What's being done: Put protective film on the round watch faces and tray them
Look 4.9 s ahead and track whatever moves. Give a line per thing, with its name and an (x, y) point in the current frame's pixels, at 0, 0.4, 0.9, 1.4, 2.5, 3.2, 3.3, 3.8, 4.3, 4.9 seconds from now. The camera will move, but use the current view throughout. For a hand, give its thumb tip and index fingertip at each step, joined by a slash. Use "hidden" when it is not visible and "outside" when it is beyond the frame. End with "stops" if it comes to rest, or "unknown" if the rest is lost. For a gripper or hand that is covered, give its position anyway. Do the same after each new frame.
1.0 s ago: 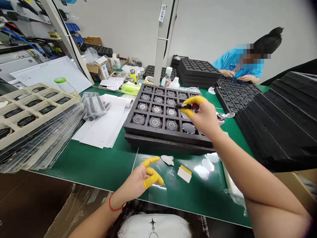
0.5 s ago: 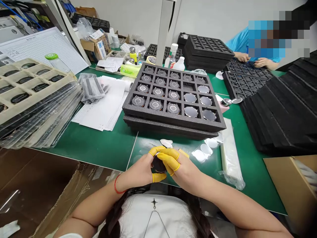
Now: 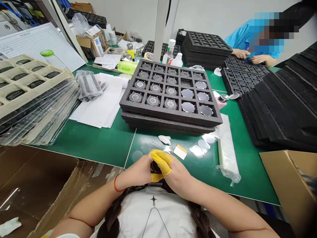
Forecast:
round black watch: (156, 167) (153, 164) (149, 154) (151, 154) (153, 159) (153, 158) (152, 157) (153, 156) (149, 149) (136, 141)
small white wiping cloth: (164, 139) (164, 139) (161, 138) (148, 160) (163, 162) (159, 156) (158, 157) (155, 167) (171, 141) (171, 141)
clear film backing strip: (148, 143) (148, 143) (148, 143) (148, 143) (148, 143) (148, 143) (148, 143) (148, 143) (153, 167) (147, 147)
left hand: (162, 176)/(167, 166) (156, 175)/(162, 161) (155, 165)/(151, 146) (153, 166)/(153, 146) (159, 174)/(160, 153) (159, 172)/(158, 151) (159, 170)/(157, 151) (157, 168)/(156, 147) (155, 157)/(148, 138) (145, 148)/(135, 133)
right hand: (158, 166)/(146, 160) (163, 160)/(153, 158) (163, 140)/(159, 138) (157, 161)/(148, 158) (169, 160)/(162, 164) (167, 157)/(158, 156) (167, 159)/(158, 158) (164, 169)/(153, 169) (164, 164)/(164, 145) (169, 169)/(166, 151)

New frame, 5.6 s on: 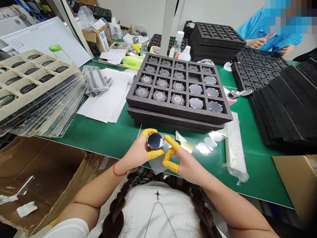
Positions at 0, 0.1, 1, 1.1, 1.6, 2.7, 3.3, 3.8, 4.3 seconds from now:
round black watch: (155, 141) (157, 142) (159, 145) (158, 144) (157, 147) (162, 155) stops
round protective film: hidden hidden hidden hidden (168, 150) (162, 153) stops
left hand: (163, 151)/(156, 133) (164, 152)/(159, 134) (168, 155)/(165, 146) (166, 153)/(163, 143) (163, 157)/(161, 140) (167, 164)/(166, 145) stops
right hand: (165, 161)/(158, 143) (166, 161)/(158, 144) (170, 156)/(164, 160) (170, 157)/(164, 161) (174, 149)/(177, 154) (168, 149)/(169, 154) stops

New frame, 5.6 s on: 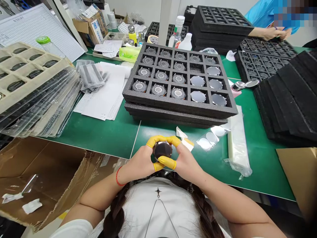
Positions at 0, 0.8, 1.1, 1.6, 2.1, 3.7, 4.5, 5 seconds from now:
right hand: (161, 155)/(161, 144) (167, 144)/(161, 151) (165, 147)/(160, 147) (163, 146)/(162, 149) (166, 147)/(162, 148) (159, 162)/(156, 150) (174, 141)/(166, 143) (169, 156)/(166, 155)

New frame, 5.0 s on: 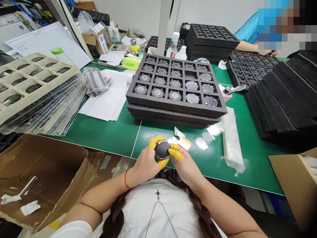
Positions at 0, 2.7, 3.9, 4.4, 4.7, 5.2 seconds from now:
round black watch: (162, 150) (196, 69) (192, 74) stops
round black watch: (176, 73) (176, 73) (208, 191) (208, 155) (171, 138) (172, 138)
left hand: (165, 157)/(163, 141) (81, 160)/(85, 156) (141, 175)/(140, 179) (147, 165)/(151, 159) (179, 149)/(178, 130) (177, 147)/(177, 133)
right hand: (167, 149)/(164, 149) (191, 72)/(192, 69) (216, 194)/(209, 184) (213, 159)/(211, 155) (178, 140)/(176, 141) (177, 135)/(172, 134)

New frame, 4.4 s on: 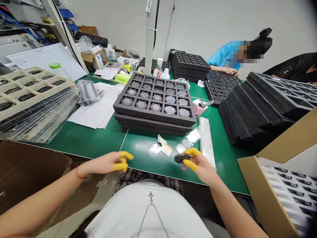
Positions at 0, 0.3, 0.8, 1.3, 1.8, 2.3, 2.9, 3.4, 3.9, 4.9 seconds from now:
round black watch: (181, 158) (153, 144) (154, 143) (152, 150) (142, 134) (154, 135) (153, 138) (153, 140) (154, 139) (153, 137)
small white wiping cloth: (161, 140) (161, 140) (161, 140) (161, 140) (161, 140) (164, 135) (152, 139) (151, 142) (158, 144) (157, 140)
left hand: (127, 168)/(133, 163) (158, 154)/(159, 137) (157, 153)/(159, 140) (151, 163)/(158, 154) (145, 143)/(148, 131) (157, 143)/(156, 130) (156, 146)/(156, 134) (158, 148)/(158, 136) (157, 147)/(157, 134) (156, 144)/(155, 132)
right hand: (183, 160)/(183, 157) (158, 146)/(155, 146) (158, 141)/(154, 140) (155, 148)/(148, 151) (156, 148)/(151, 145) (164, 136)/(160, 135) (156, 141)/(151, 138) (155, 143)/(149, 141) (162, 143)/(156, 142) (161, 141)/(154, 137)

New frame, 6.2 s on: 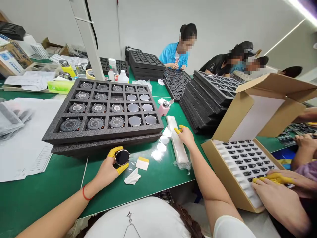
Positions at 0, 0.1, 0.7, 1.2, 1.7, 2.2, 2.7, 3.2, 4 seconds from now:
round black watch: (122, 157) (122, 157) (123, 157) (114, 148) (114, 126) (114, 127) (70, 141) (90, 129) (117, 131)
clear film backing strip: hidden hidden (180, 121) (171, 126) (129, 149) (128, 148) (109, 145) (116, 152) (126, 148)
clear strip of round films: hidden hidden hidden hidden hidden hidden (192, 114) (179, 131) hidden
left hand: (129, 163)/(123, 150) (128, 163)/(123, 149) (128, 163)/(123, 149) (124, 155)/(112, 137) (125, 138)/(115, 116) (125, 139)/(115, 117) (103, 148)/(65, 122) (112, 138)/(87, 114) (128, 140)/(120, 122)
right hand: (175, 130)/(177, 129) (174, 127)/(176, 126) (181, 120)/(181, 119) (178, 118)/(179, 109) (130, 138)/(132, 120) (133, 140)/(131, 123) (190, 111)/(193, 101) (175, 121)/(177, 116) (134, 141)/(129, 139)

